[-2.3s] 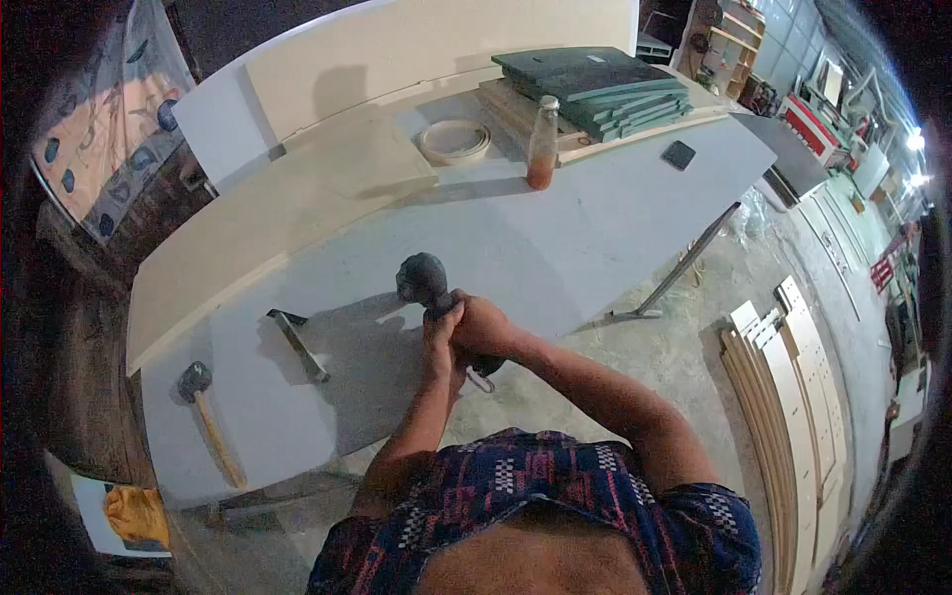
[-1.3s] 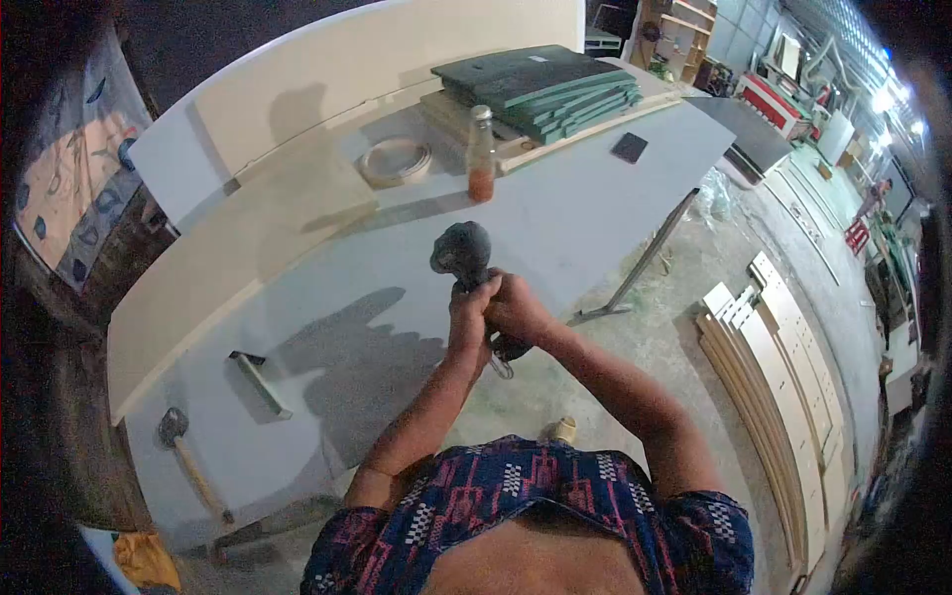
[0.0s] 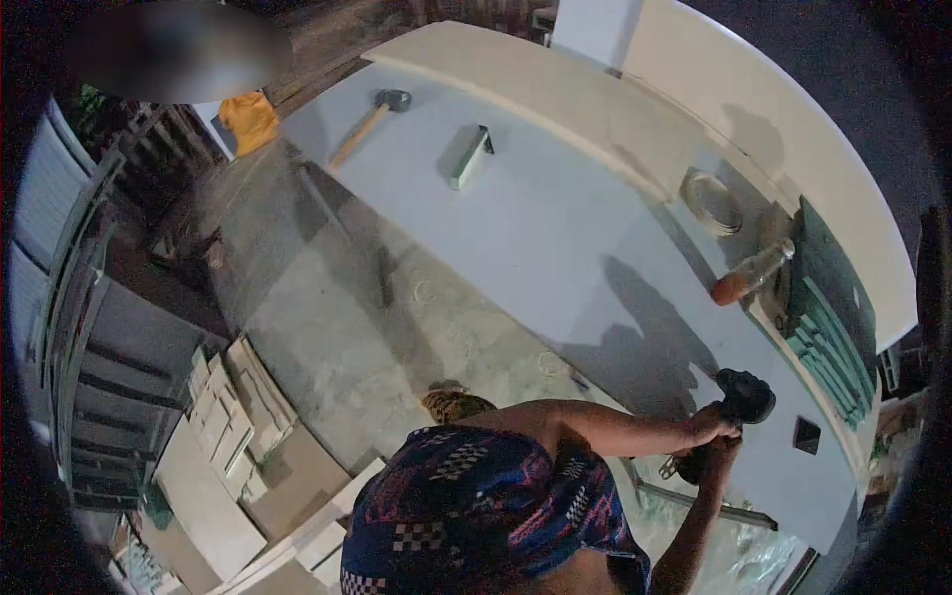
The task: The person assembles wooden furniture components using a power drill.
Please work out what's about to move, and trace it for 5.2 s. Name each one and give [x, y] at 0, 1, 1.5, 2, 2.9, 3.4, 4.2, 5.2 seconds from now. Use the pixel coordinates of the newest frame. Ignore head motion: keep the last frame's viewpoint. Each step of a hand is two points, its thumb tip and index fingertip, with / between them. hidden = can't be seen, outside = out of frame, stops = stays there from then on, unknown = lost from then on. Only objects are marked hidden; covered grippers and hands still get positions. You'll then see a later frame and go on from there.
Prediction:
teal and black Makita cordless drill: [729, 415] [738, 382] [764, 407] [780, 403] [789, 405] [760, 506] outside outside
left hand: [732, 433]/[727, 429] [746, 395]/[742, 388] [771, 422]/[764, 420] [786, 409]/[779, 414] [793, 413]/[785, 422] [749, 519]/[752, 519] [624, 468]/[624, 461] [620, 496]/[621, 487]
right hand: [714, 424]/[715, 421] [727, 388]/[729, 387] [748, 413]/[750, 411] [772, 407]/[771, 410] [777, 409]/[780, 413] [751, 508]/[761, 521] outside outside

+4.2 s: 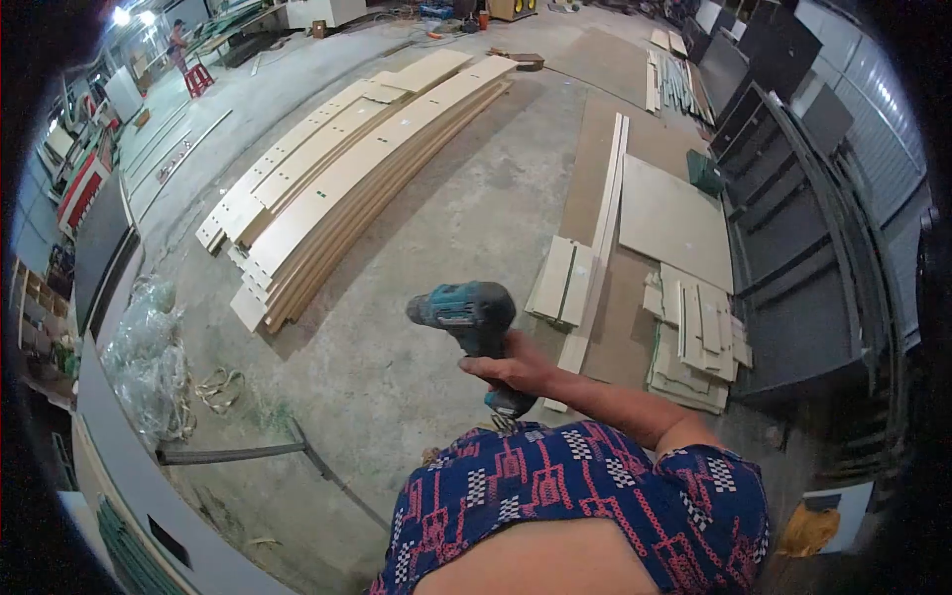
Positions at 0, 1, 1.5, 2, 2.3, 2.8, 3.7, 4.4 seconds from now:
teal and black Makita cordless drill: [480, 336] [457, 289] [444, 285] [462, 281] [511, 288] [592, 342] [752, 451] [824, 384]
left hand: [399, 482]/[396, 484] [390, 445]/[388, 451] [381, 438]/[381, 444] [370, 431]/[365, 437] [377, 371]/[369, 367] [572, 345]/[579, 358] [750, 463]/[740, 469] [825, 388]/[819, 395]
right hand: [467, 367]/[478, 364] [439, 307]/[451, 312] [428, 302]/[441, 307] [439, 295]/[452, 298] [488, 296]/[500, 295] [569, 346]/[581, 343] [736, 462]/[744, 455] [815, 389]/[818, 387]

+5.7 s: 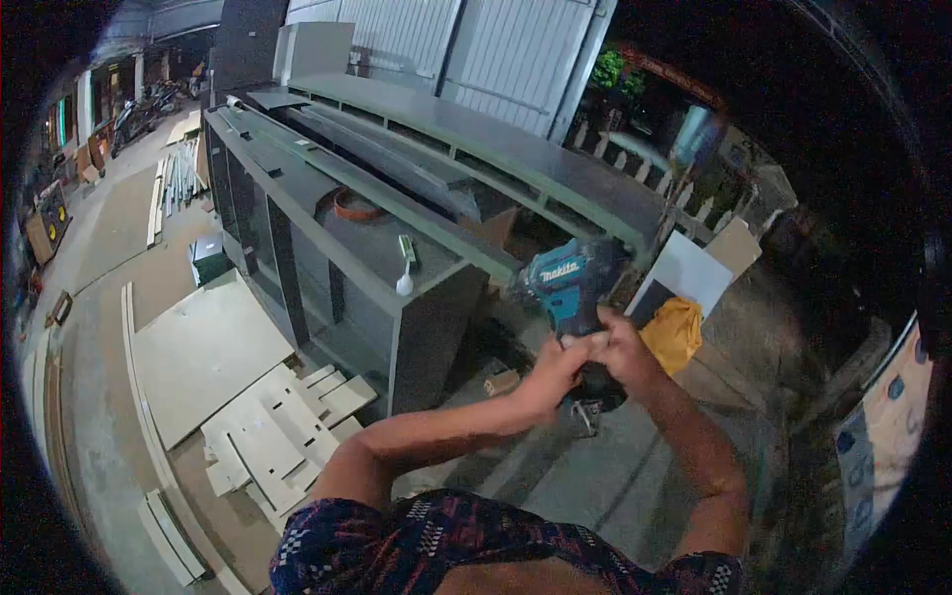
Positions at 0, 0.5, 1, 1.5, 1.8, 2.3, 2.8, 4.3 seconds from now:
teal and black Makita cordless drill: [576, 309] [595, 162] [613, 151] [611, 154] [612, 152] [635, 163] [677, 187] [688, 206]
left hand: [595, 331]/[599, 340] [610, 164]/[622, 177] [626, 152]/[633, 163] [617, 157]/[627, 163] [619, 152]/[628, 165] [645, 169]/[645, 180] [695, 192]/[695, 202] [701, 213]/[705, 225]
right hand: [572, 342]/[568, 325] [604, 182]/[600, 178] [621, 165]/[619, 164] [619, 164]/[613, 165] [614, 162]/[609, 163] [635, 168]/[630, 168] [680, 196]/[676, 192] [687, 216]/[684, 214]

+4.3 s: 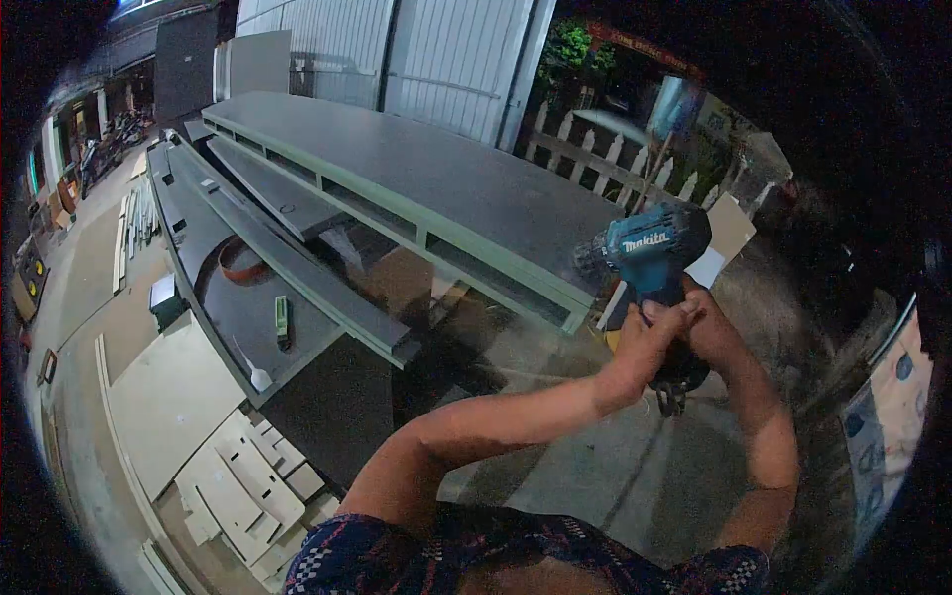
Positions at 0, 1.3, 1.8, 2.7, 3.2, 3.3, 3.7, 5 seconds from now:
teal and black Makita cordless drill: [654, 283] [701, 218] [696, 218] [699, 214] [656, 166] [640, 162] [612, 155] [546, 144]
left hand: [679, 300]/[687, 320] [722, 229]/[714, 232] [714, 227]/[710, 228] [726, 257]/[695, 241] [666, 301]/[668, 273] [651, 299]/[657, 277] [648, 297]/[654, 274] [652, 313]/[654, 291]
right hand: [651, 307]/[648, 294] [697, 231]/[692, 227] [692, 231]/[687, 224] [702, 223]/[695, 218] [653, 168]/[649, 172] [634, 165]/[631, 171] [602, 158]/[602, 163] [539, 145]/[539, 150]

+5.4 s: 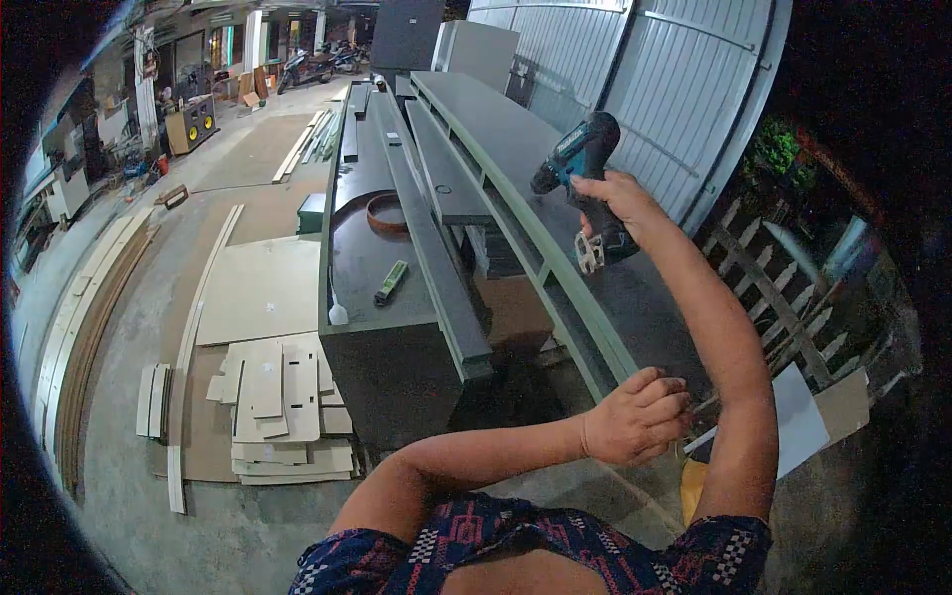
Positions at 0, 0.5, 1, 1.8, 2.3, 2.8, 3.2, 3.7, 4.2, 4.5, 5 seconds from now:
teal and black Makita cordless drill: [586, 181] [578, 168] [565, 164] [555, 158] [617, 170] [667, 184] [669, 184] [682, 163] [755, 139] [719, 205] [462, 356]
left hand: [661, 439]/[687, 417] [660, 421]/[678, 398] [654, 408]/[672, 385] [654, 407]/[671, 382] [665, 423]/[680, 403] [674, 441]/[686, 416] [674, 446]/[690, 419] [670, 468]/[700, 439] [454, 513]/[464, 487] [413, 502]/[416, 480] [365, 507]/[395, 484]
right hand: [574, 177]/[580, 187] [561, 170]/[560, 177] [547, 169]/[554, 171] [534, 165]/[541, 168] [603, 172]/[606, 177] [654, 171]/[654, 185] [655, 178]/[654, 186] [678, 143]/[670, 156] [774, 147]/[742, 159] [740, 253]/[709, 248] [447, 389]/[467, 363]

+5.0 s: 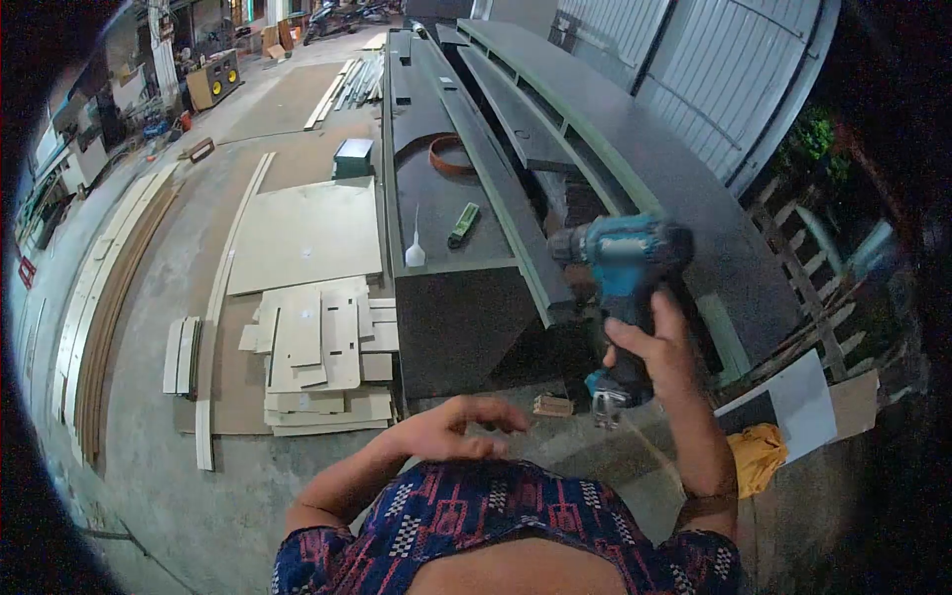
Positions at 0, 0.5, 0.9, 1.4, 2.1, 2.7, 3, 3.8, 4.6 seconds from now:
teal and black Makita cordless drill: [625, 293] [589, 306] [590, 309] [540, 234] [542, 225] [513, 221] [462, 209] [431, 196] [409, 159]
left hand: [504, 454]/[526, 427] outside [302, 566]/[416, 583] [387, 462]/[389, 441] [403, 457]/[398, 442] [388, 483]/[380, 482] [405, 399]/[402, 399] [338, 387]/[339, 389] [324, 431]/[323, 429]
right hand: [613, 324]/[623, 301] [577, 328]/[587, 310] [575, 331]/[587, 312] [525, 247]/[540, 242] [528, 234]/[543, 228] [503, 238]/[512, 233] [451, 227]/[460, 218] [421, 208]/[434, 204] [401, 166]/[409, 164]

